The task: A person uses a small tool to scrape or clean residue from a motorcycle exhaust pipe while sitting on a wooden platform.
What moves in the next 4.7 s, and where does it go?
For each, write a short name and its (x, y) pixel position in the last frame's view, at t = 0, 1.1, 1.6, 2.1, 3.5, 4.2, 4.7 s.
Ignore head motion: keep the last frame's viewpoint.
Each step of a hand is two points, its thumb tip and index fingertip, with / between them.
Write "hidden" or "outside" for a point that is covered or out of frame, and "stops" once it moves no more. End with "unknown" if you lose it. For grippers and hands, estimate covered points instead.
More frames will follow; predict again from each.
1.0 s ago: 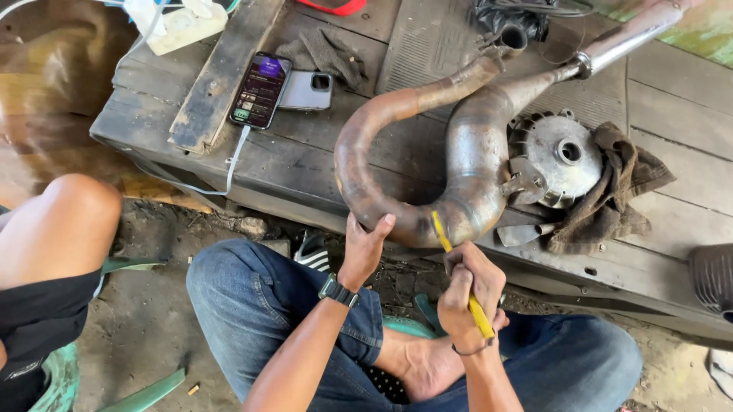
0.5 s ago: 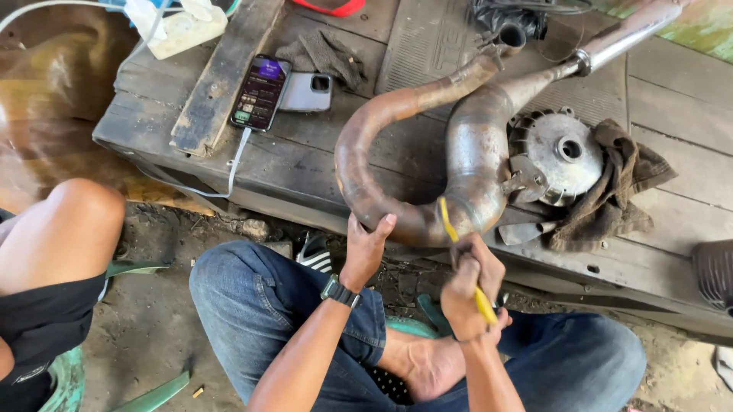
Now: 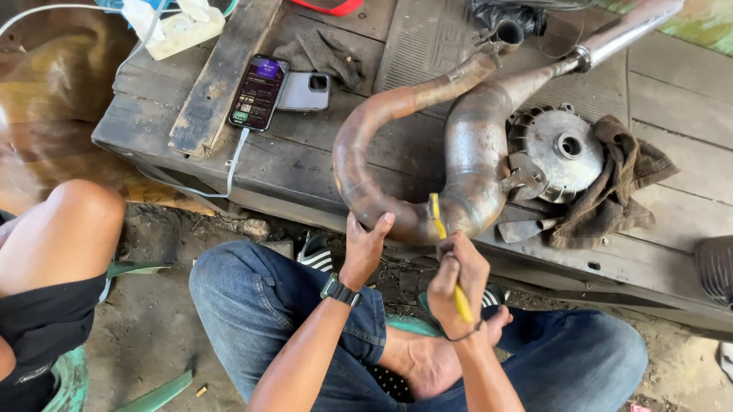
yellow-handled wire brush: (451, 257) (475, 265) (452, 247) (445, 233) (459, 281) (461, 262) (466, 259)
right hand: (451, 259)/(440, 266) (474, 254)/(459, 267) (458, 244)/(441, 257) (453, 230)/(432, 239) (458, 275)/(451, 287) (463, 257)/(449, 271) (468, 257)/(459, 271)

